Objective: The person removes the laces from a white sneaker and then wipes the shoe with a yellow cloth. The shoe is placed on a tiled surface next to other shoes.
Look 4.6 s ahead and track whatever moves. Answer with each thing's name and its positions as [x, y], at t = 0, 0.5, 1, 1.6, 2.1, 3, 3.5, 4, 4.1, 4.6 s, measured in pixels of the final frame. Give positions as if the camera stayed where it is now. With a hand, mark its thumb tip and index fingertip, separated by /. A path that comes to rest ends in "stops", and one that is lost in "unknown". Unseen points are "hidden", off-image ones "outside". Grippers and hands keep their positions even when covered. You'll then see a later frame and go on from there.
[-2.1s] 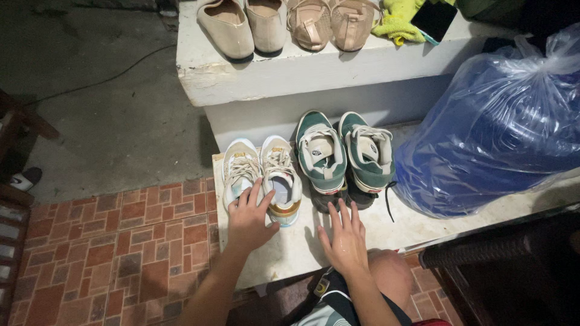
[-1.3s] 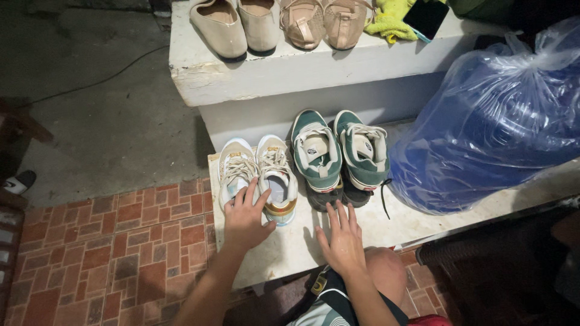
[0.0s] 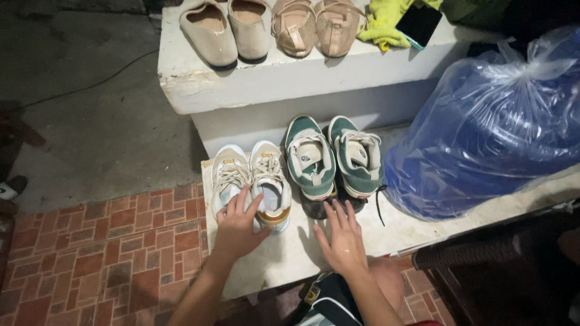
yellow cloth: [386, 24] [386, 24] [386, 24] [392, 23] outside [273, 199] [288, 235] [291, 243] stops
black phone with teal case: [419, 24] [419, 24] [419, 24] [416, 29] [392, 37] [328, 73] stops
white and beige sneaker: [230, 181] [230, 181] [230, 181] [230, 181] [230, 181] [230, 181] [232, 183] [240, 201] [241, 208] [239, 212]
cream shoelace: [231, 176] [231, 176] [231, 176] [231, 176] [231, 176] [231, 176] [231, 176] [231, 176] [228, 197] [226, 203]
left hand: [270, 230]/[262, 193] [298, 168]/[291, 120] [374, 76]/[380, 43] [373, 45]/[371, 44] outside [288, 159]/[280, 145] [249, 205]/[232, 204] [254, 218]/[245, 219] [246, 213]/[240, 210] [233, 208]/[231, 205]
right hand: [316, 227]/[328, 202] [344, 153]/[359, 127] [405, 68]/[400, 36] [409, 68]/[395, 49] [401, 74]/[384, 59] [293, 191]/[286, 188] [320, 206]/[295, 202] [310, 224]/[300, 218] [315, 220]/[312, 214] [314, 205]/[326, 217]

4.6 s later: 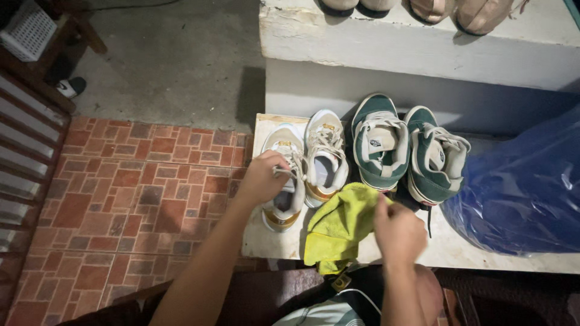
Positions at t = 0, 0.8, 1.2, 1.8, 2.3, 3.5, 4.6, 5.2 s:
yellow cloth: [342, 225] [357, 206] stops
cream shoelace: [286, 167] [296, 154] [298, 152] [298, 150] [297, 163] [301, 164] [299, 167] [296, 162]
left hand: [287, 174]/[286, 170] [292, 160]/[293, 158] [293, 160]/[293, 158] [274, 132]/[276, 114] [279, 173]/[274, 160] [273, 162]/[271, 171] [214, 170]/[211, 168] [279, 195]/[269, 182]
right hand: [377, 196]/[384, 212] [303, 176]/[304, 179] [310, 171]/[310, 175] [304, 184]/[312, 170] [301, 186]/[305, 175] [305, 188]/[313, 167] [311, 186]/[321, 181] [299, 193]/[290, 178]

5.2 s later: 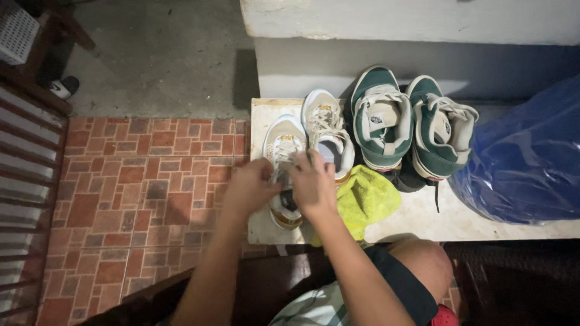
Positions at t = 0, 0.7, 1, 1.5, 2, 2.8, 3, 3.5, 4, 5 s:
cream shoelace: [285, 158] [299, 170] [285, 161] [285, 162] [298, 169] [286, 162] [291, 167] [291, 165] [300, 173] [304, 170]
left hand: [280, 187]/[268, 175] [273, 173]/[267, 173] [275, 175]/[269, 174] [275, 175]/[268, 175] [274, 175]/[267, 174] [272, 184]/[267, 173] [260, 181]/[254, 170] [258, 181]/[252, 177] [290, 178]/[288, 174] [293, 188]/[294, 187]
right hand: [301, 184]/[289, 168] [333, 171]/[332, 167] [294, 192]/[282, 168] [294, 191]/[285, 186] [338, 181]/[335, 167] [287, 185]/[288, 181] [343, 163]/[347, 163] [330, 163]/[338, 149] [300, 186]/[308, 174] [303, 184]/[314, 178]

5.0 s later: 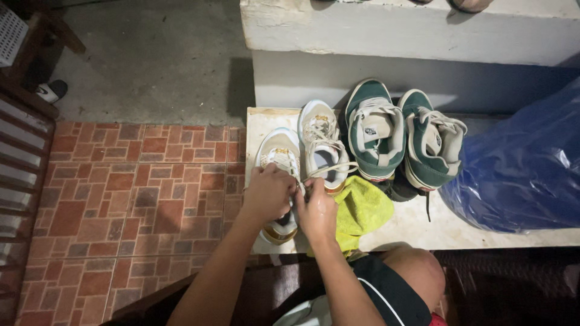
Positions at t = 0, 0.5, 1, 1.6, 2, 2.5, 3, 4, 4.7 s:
cream shoelace: [299, 177] [297, 176] [297, 177] [277, 174] [276, 169] [278, 165] [265, 183] [281, 180] [301, 185]
left hand: [288, 194]/[289, 192] [292, 181]/[294, 184] [297, 186]/[295, 190] [250, 172]/[249, 171] [292, 188]/[289, 180] [291, 186]/[289, 184] [219, 170]/[210, 173] [258, 190]/[250, 188] [269, 193]/[257, 194]
right hand: [298, 190]/[309, 184] [299, 189]/[304, 190] [298, 191]/[306, 192] [301, 193]/[308, 195] [297, 192]/[305, 194] [297, 194]/[306, 194] [310, 196]/[318, 201] [327, 192]/[320, 186] [364, 189]/[361, 183]

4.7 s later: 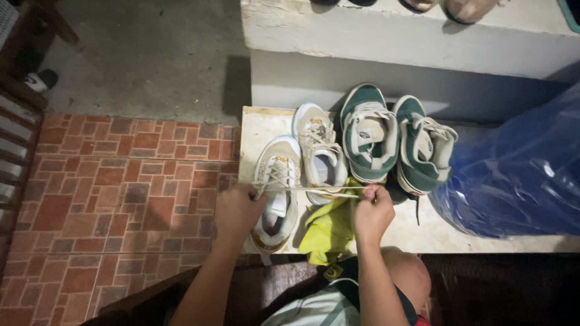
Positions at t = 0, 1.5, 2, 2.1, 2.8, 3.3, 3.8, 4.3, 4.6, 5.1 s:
cream shoelace: [299, 188] [289, 180] [286, 179] [287, 178] [297, 181] [289, 180] [296, 179] [274, 182] [290, 177] [298, 181]
left hand: [268, 196]/[255, 197] [273, 200]/[258, 194] [270, 198]/[263, 189] [270, 195]/[264, 187] [290, 192]/[287, 184] [277, 186]/[268, 187] [294, 191]/[292, 186] [232, 163]/[228, 159] [281, 183]/[280, 173] [291, 186]/[288, 183]
right hand: [362, 193]/[360, 188] [304, 206]/[304, 193] [287, 209]/[287, 203] [287, 206]/[290, 202] [292, 205]/[305, 200] [296, 205]/[307, 204] [298, 206]/[306, 204] [307, 203]/[311, 205] stops

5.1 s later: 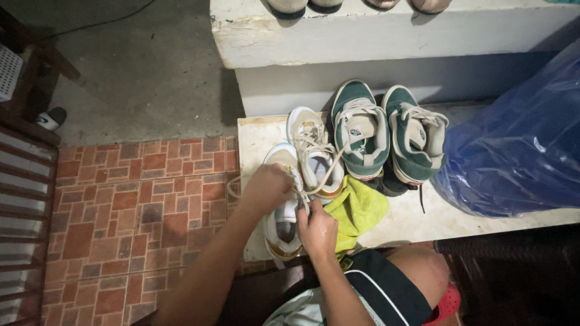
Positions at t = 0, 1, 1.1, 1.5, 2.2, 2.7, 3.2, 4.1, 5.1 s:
cream shoelace: [294, 186] [281, 180] [283, 180] [279, 178] [293, 182] [276, 177] [282, 179] [294, 181] [291, 180]
left hand: [288, 191]/[284, 188] [273, 204]/[269, 199] [273, 203]/[268, 199] [266, 200]/[255, 197] [267, 201]/[257, 200] [268, 201]/[260, 199] [267, 201]/[260, 198] [269, 200]/[256, 200] [289, 187]/[284, 182]
right hand: [302, 206]/[308, 208] [282, 199]/[276, 185] [284, 200]/[282, 194] [294, 191]/[294, 180] [334, 177]/[339, 176] [278, 197]/[278, 195] [311, 178]/[316, 161] [362, 162]/[367, 159] [300, 203]/[315, 190]

